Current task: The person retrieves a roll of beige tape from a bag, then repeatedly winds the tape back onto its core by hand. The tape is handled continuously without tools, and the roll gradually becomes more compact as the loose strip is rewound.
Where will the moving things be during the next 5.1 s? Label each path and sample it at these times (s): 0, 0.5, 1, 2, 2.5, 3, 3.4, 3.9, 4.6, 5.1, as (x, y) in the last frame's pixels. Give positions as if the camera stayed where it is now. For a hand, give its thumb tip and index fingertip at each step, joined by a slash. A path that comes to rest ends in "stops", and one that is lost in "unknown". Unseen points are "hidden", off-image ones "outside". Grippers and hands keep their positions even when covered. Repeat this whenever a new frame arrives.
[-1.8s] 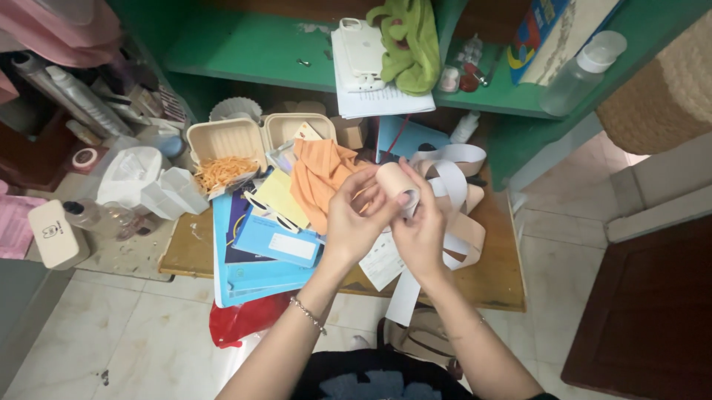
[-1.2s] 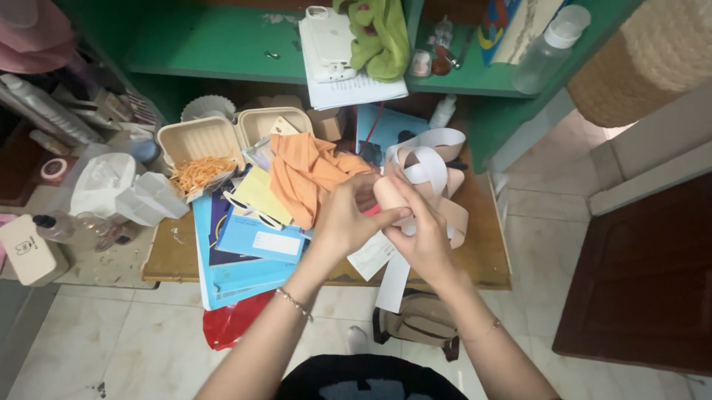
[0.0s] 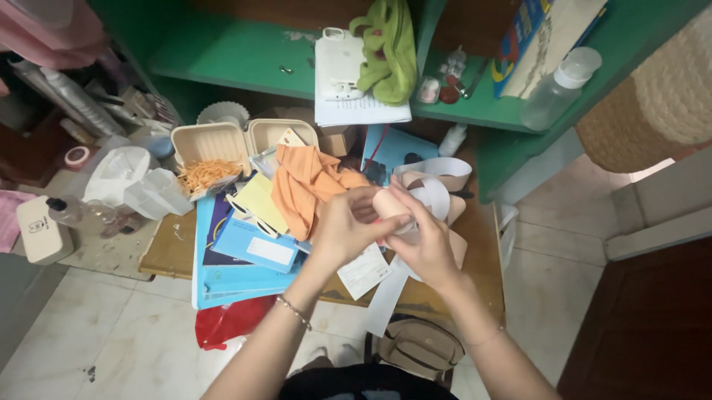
beige tape roll with loose strip: (393, 207) (378, 196) (389, 189) (382, 188) (384, 189) (375, 190) (385, 182) (382, 174) (376, 188) (395, 190)
left hand: (414, 222)/(391, 191) (394, 218)/(379, 187) (409, 201)/(383, 170) (397, 199)/(378, 168) (400, 205)/(384, 171) (387, 204)/(380, 172) (399, 187)/(379, 159) (403, 187)/(390, 152) (390, 204)/(384, 174) (414, 199)/(392, 169)
right hand: (384, 230)/(389, 186) (384, 215)/(372, 181) (371, 203)/(395, 171) (371, 202)/(385, 167) (366, 202)/(385, 165) (371, 205)/(363, 174) (367, 184)/(394, 156) (373, 188)/(384, 154) (373, 212)/(364, 175) (378, 197)/(401, 171)

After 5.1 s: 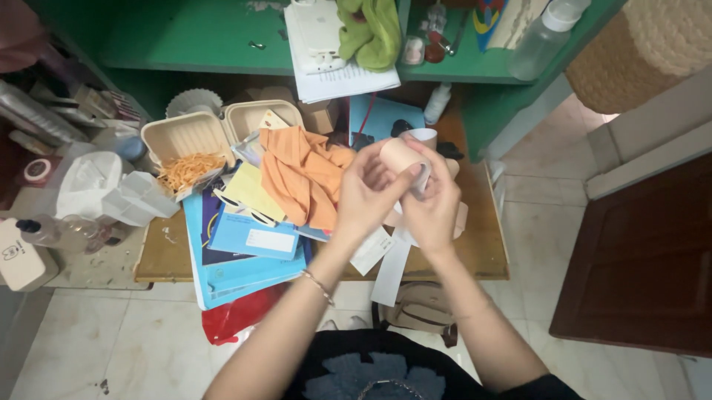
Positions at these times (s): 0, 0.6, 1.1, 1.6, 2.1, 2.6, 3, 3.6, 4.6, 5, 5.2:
beige tape roll with loose strip: (403, 161) (397, 170) (382, 185) (390, 174) (378, 182) (399, 168) (385, 178) (394, 169) (396, 162) (395, 170) (399, 161)
left hand: (424, 169)/(395, 140) (420, 179)/(385, 147) (398, 200)/(382, 173) (412, 178)/(378, 153) (395, 205)/(383, 166) (420, 189)/(387, 149) (408, 196)/(389, 160) (418, 181)/(390, 145) (420, 175)/(387, 142) (422, 191)/(400, 147) (424, 178)/(396, 134)
right hand: (386, 171)/(407, 141) (379, 182)/(410, 149) (382, 205)/(368, 177) (373, 185)/(402, 152) (374, 207)/(364, 178) (383, 185)/(411, 149) (378, 196)/(374, 168) (375, 184)/(404, 151) (378, 179)/(403, 143) (383, 190)/(390, 162) (380, 184)/(407, 145)

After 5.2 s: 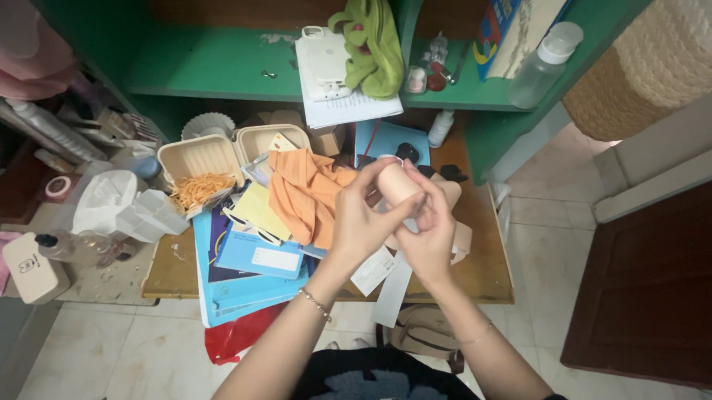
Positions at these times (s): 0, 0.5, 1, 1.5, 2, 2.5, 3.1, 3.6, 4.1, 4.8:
beige tape roll with loose strip: (399, 186) (383, 194) (399, 189) (376, 200) (369, 200) (360, 191) (358, 202) (376, 200) (382, 200) (393, 225)
left hand: (423, 202)/(396, 159) (405, 217)/(391, 178) (421, 209)/(390, 165) (398, 228)/(378, 187) (377, 227)/(373, 171) (360, 207)/(357, 153) (350, 232)/(359, 172) (373, 234)/(376, 166) (387, 235)/(376, 167) (384, 260)/(400, 197)
right hand: (380, 207)/(406, 170) (373, 219)/(380, 189) (377, 205)/(409, 172) (367, 219)/(365, 194) (399, 198)/(379, 167) (379, 200)/(367, 202) (372, 212)/(372, 215) (389, 210)/(377, 201) (395, 188)/(386, 199) (394, 221)/(377, 214)

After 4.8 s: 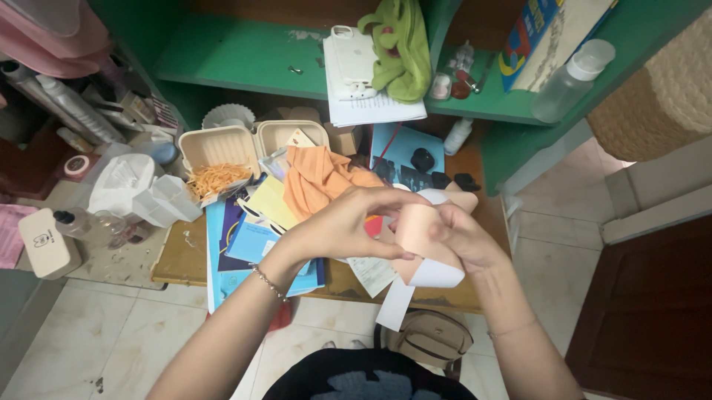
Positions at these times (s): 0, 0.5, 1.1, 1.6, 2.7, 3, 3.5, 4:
beige tape roll with loose strip: (416, 228) (401, 238) (399, 239) (407, 235) (411, 221) (406, 225) (413, 219) (400, 237)
left hand: (407, 262)/(427, 201) (400, 272)/(417, 215) (394, 265)/(410, 210) (407, 275)/(413, 205) (411, 254)/(418, 194) (406, 264)/(424, 200) (413, 247)/(419, 186) (385, 272)/(410, 221)
right hand: (417, 223)/(398, 216) (404, 232)/(402, 237) (404, 229)/(401, 241) (423, 227)/(417, 230) (415, 214)/(405, 218) (408, 223)/(406, 222) (418, 203)/(396, 206) (391, 231)/(396, 231)

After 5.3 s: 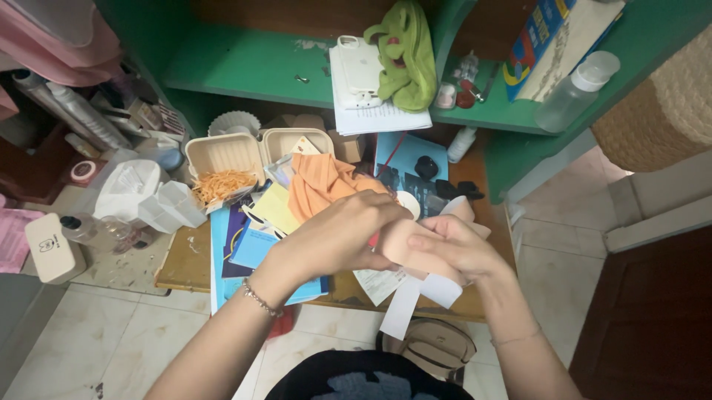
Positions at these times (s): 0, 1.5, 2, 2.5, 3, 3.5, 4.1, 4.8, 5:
beige tape roll with loose strip: (402, 241) (407, 234) (402, 221) (417, 222) (415, 216) (415, 211) (413, 224) (418, 233) (419, 235)
left hand: (394, 273)/(405, 226) (410, 270)/(423, 206) (401, 258)/(413, 192) (394, 236)/(406, 208) (409, 245)/(422, 197) (414, 241)/(423, 181) (411, 259)/(426, 202) (396, 259)/(415, 220) (415, 267)/(434, 210)
right hand: (408, 240)/(409, 246) (411, 221)/(401, 231) (411, 222)/(412, 231) (405, 223)/(411, 218) (408, 215)/(411, 211) (420, 204)/(414, 213) (416, 218)/(411, 220) (404, 230)/(411, 225) (416, 226)/(412, 224)

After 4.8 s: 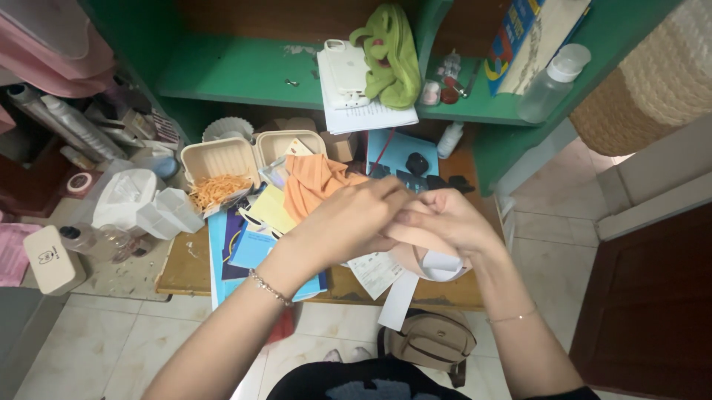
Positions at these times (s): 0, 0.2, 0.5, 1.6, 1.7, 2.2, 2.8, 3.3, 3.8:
left hand: (388, 245)/(404, 207) (406, 250)/(421, 196) (407, 243)/(412, 183) (399, 244)/(412, 183) (397, 249)/(416, 199) (401, 240)/(414, 188) (393, 239)/(403, 199) (398, 238)/(409, 190) (396, 241)/(406, 193)
right hand: (395, 218)/(401, 215) (406, 214)/(402, 214) (415, 199)/(408, 212) (406, 211)/(404, 220) (404, 214)/(404, 216) (413, 211)/(411, 220) (398, 205)/(406, 215) (411, 211)/(408, 217) (405, 214)/(401, 201)

